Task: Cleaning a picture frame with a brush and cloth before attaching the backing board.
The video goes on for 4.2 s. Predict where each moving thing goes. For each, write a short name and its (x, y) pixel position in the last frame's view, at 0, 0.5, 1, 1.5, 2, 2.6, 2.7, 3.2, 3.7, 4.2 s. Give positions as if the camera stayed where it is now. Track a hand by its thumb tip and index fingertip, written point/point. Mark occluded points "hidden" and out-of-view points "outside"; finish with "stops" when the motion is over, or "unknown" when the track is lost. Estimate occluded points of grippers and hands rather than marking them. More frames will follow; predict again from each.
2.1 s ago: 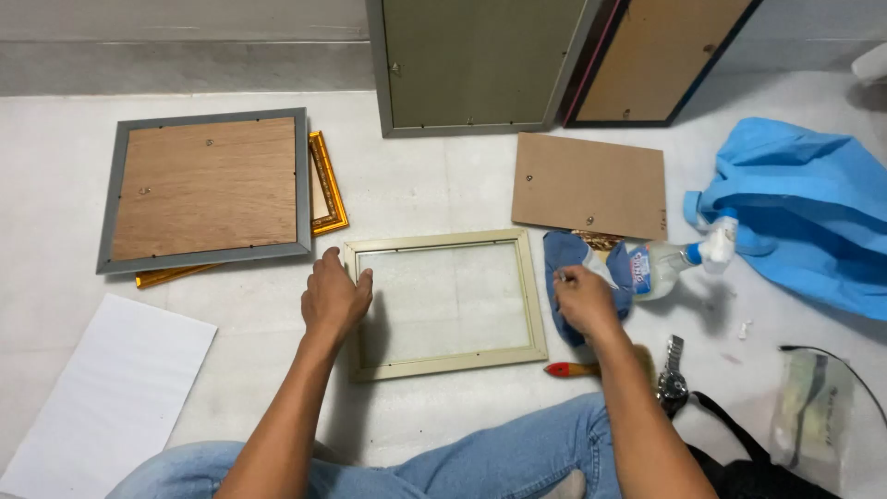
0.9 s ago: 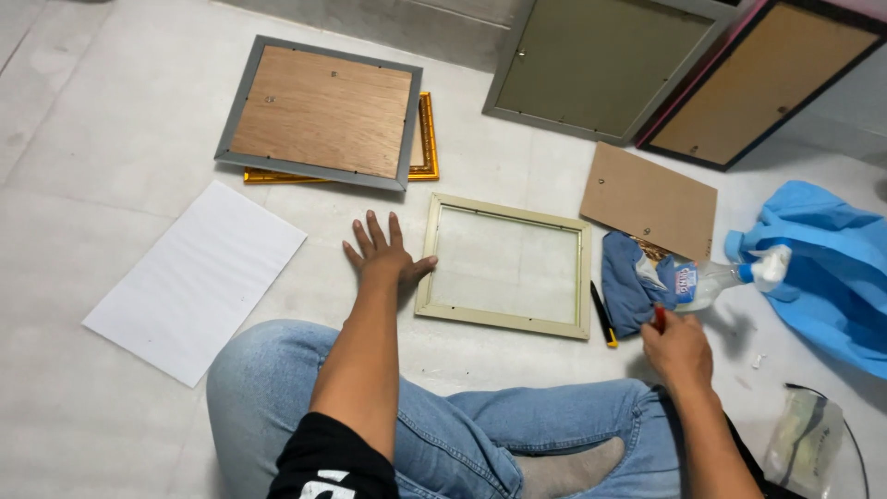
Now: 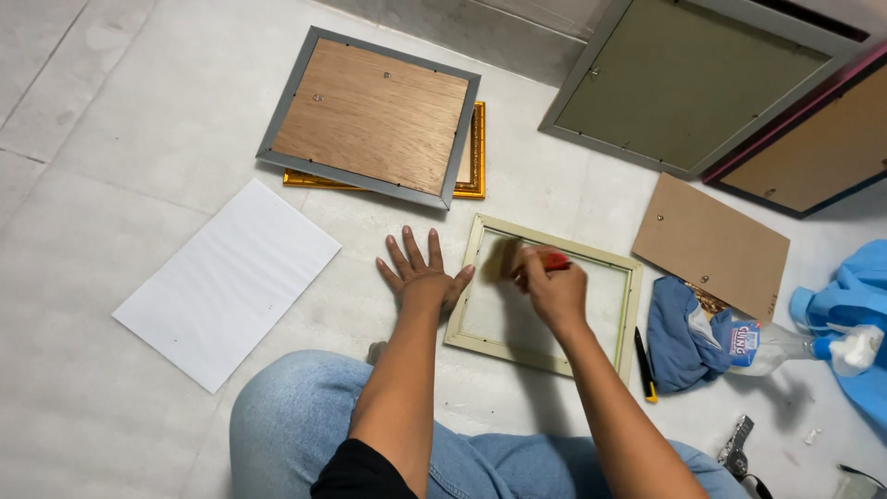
paintbrush with red-tipped handle: (527, 259) (524, 249) (640, 285) (655, 290) (630, 319) (548, 311) (514, 326) (505, 307) (570, 314) (629, 319)
left hand: (466, 261)/(428, 234) (470, 263)/(429, 235) (485, 283)/(428, 234) (475, 294)/(416, 229) (475, 298)/(413, 227) (476, 284)/(414, 228) (472, 274)/(416, 230) (463, 254)/(416, 234) (469, 261)/(421, 234) (472, 262)/(421, 236)
right hand: (521, 251)/(521, 278) (525, 244)/(518, 242) (639, 275)/(636, 285) (651, 288)/(647, 286) (618, 319)/(615, 325) (542, 319)/(541, 315) (513, 332)/(507, 331) (513, 316)/(504, 309) (563, 311)/(582, 323) (630, 317)/(630, 323)

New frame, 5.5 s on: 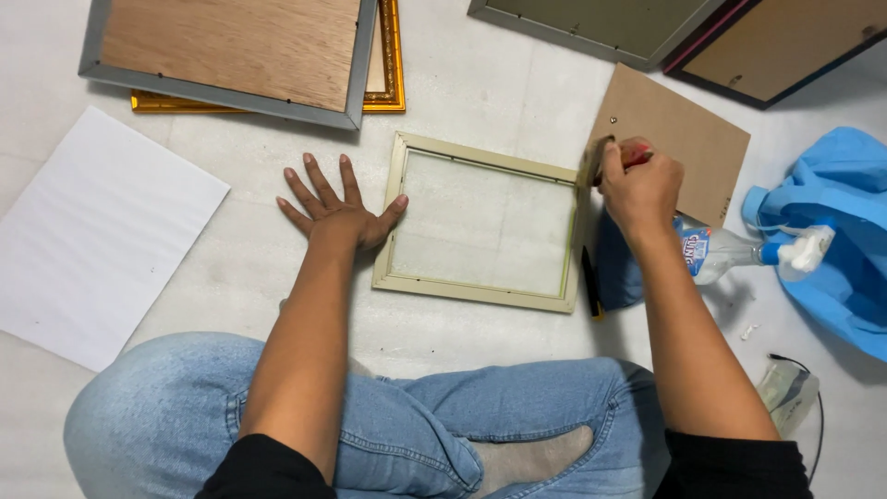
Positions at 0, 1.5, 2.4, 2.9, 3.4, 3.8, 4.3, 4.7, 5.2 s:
paintbrush with red-tipped handle: (613, 159) (443, 181) (436, 219) (442, 239) (431, 246) (520, 253) (599, 246) (526, 242) (440, 186)
left hand: (401, 193)/(341, 161) (415, 240)/(340, 161) (400, 177)/(347, 157) (398, 180)/(344, 157) (404, 190)/(346, 157) (403, 194)/(343, 157) (404, 194)/(344, 158) (403, 189)/(346, 159) (398, 181)/(345, 160)
right hand: (608, 149)/(612, 164) (431, 187)/(431, 172) (440, 230)/(436, 216) (445, 249)/(438, 234) (443, 255)/(433, 237) (531, 262)/(523, 249) (598, 253)/(597, 240) (530, 249)/(526, 234) (445, 184)/(435, 179)

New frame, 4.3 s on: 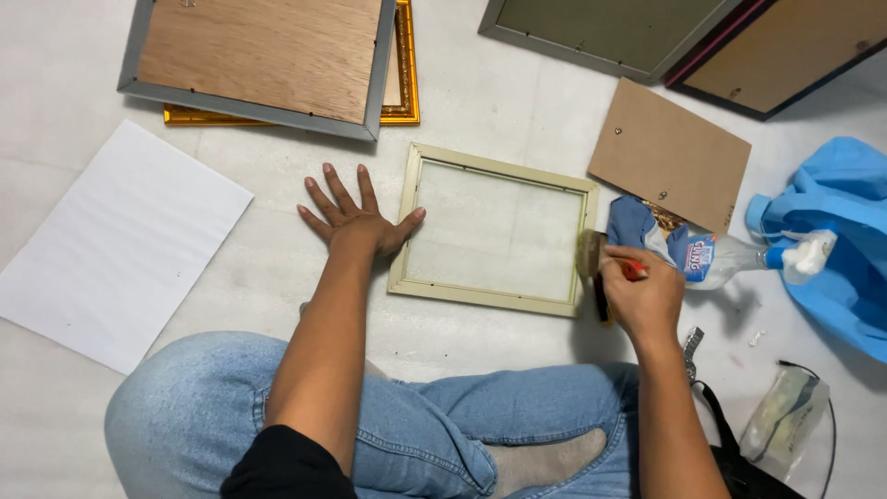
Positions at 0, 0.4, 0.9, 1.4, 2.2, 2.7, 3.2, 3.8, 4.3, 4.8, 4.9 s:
paintbrush with red-tipped handle: (608, 259) (538, 254) (454, 198) (468, 206) (595, 241) (493, 276) (587, 277) (474, 257) (523, 230) (637, 256) (679, 253)
right hand: (608, 266)/(606, 253) (542, 261)/(538, 246) (459, 197)/(450, 192) (470, 208)/(466, 197) (602, 242)/(601, 229) (500, 284)/(490, 271) (585, 282)/(583, 273) (473, 263)/(468, 249) (522, 229)/(526, 217) (635, 262)/(634, 246) (669, 266)/(666, 250)

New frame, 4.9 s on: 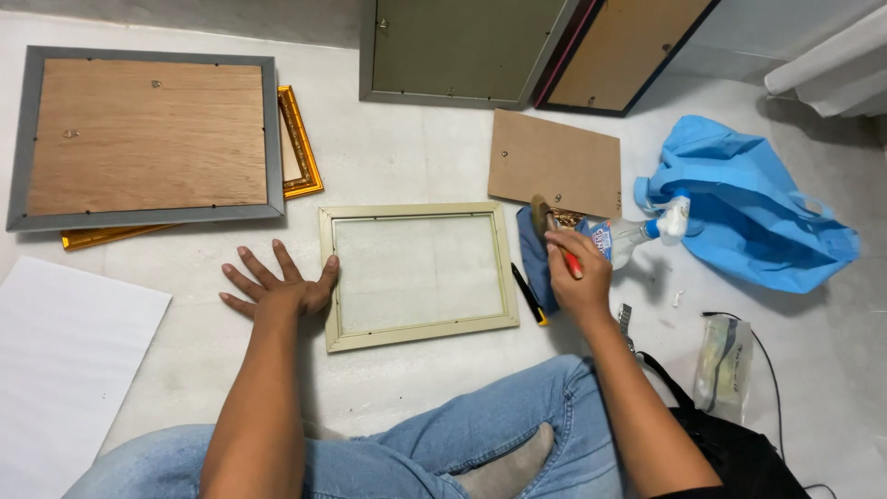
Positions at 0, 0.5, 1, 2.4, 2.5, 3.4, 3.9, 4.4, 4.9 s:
paintbrush with red-tipped handle: (554, 236) (582, 293) (542, 341) stops
grey-blue cleaning cloth: (538, 255) (538, 255) (538, 255) (539, 393) (528, 406) (467, 391) (480, 382) (454, 376) (426, 377)
left hand: (327, 253)/(273, 246) (328, 253)/(272, 246) (328, 255)/(270, 248) (465, 370)/(413, 313) (505, 419)/(468, 376) (457, 343)/(459, 351) (461, 384)/(473, 351) (441, 345)/(441, 314) (406, 307)/(417, 303)
right hand: (552, 248)/(545, 236) (557, 326)/(565, 306) (520, 352)/(543, 336) (578, 366)/(555, 356) (562, 396)/(538, 359) (502, 377)/(478, 337) (522, 350)/(517, 335) (487, 364)/(469, 345) (456, 381)/(453, 363)

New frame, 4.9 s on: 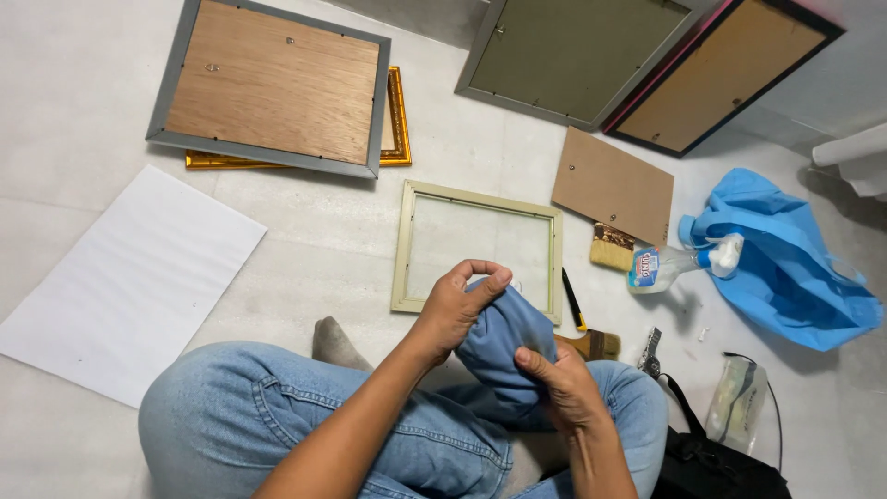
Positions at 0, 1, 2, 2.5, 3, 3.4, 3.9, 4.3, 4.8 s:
grey-blue cleaning cloth: (504, 342) (542, 443) (546, 255) (512, 226) (426, 223) (434, 235) (441, 264) (462, 279) (453, 300)
left hand: (507, 276)/(504, 279) (542, 409)/(536, 391) (401, 272)/(393, 221) (399, 253)/(404, 212) (389, 243)/(388, 201) (389, 250)/(389, 206) (391, 252)/(389, 207) (403, 265)/(383, 207) (404, 267)/(386, 209)
right hand: (520, 356)/(511, 345) (539, 451)/(540, 421) (523, 281)/(533, 259) (499, 253)/(504, 231) (442, 246)/(425, 229) (448, 270)/(433, 248) (452, 299)/(438, 279) (466, 313)/(455, 291) (469, 328)/(449, 318)

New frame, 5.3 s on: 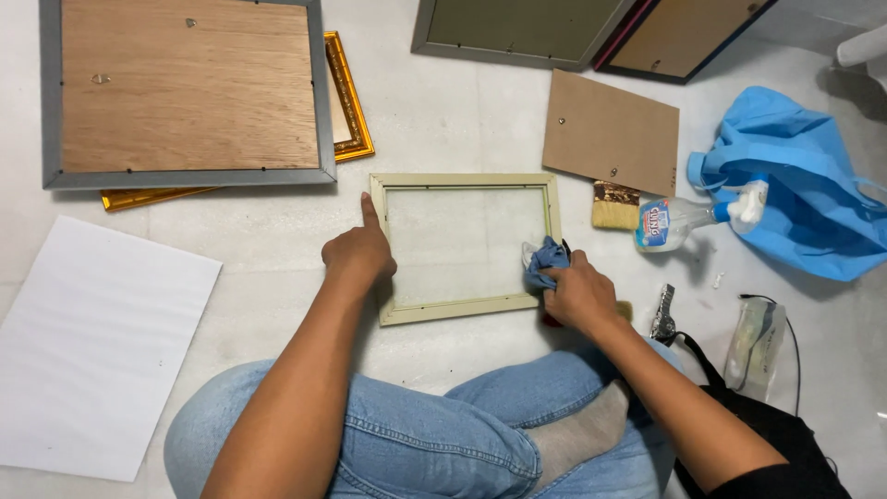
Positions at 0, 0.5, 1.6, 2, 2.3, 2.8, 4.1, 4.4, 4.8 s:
grey-blue cleaning cloth: (546, 263) (550, 273) (484, 268) (484, 275) (457, 278) (402, 264) (474, 242) (520, 205) (495, 202)
left hand: (383, 262)/(360, 202) (375, 261)/(356, 201) (374, 261)/(355, 201) (371, 260)/(354, 200) (372, 259)/(354, 199) (368, 250)/(360, 205) (393, 259)/(362, 205) stops
right hand: (555, 292)/(543, 279) (561, 293)/(557, 282) (485, 303)/(488, 288) (491, 297)/(496, 288) (470, 301)/(476, 287) (418, 290)/(411, 278) (469, 275)/(465, 249) (497, 236)/(509, 220) (481, 228)/(509, 216)

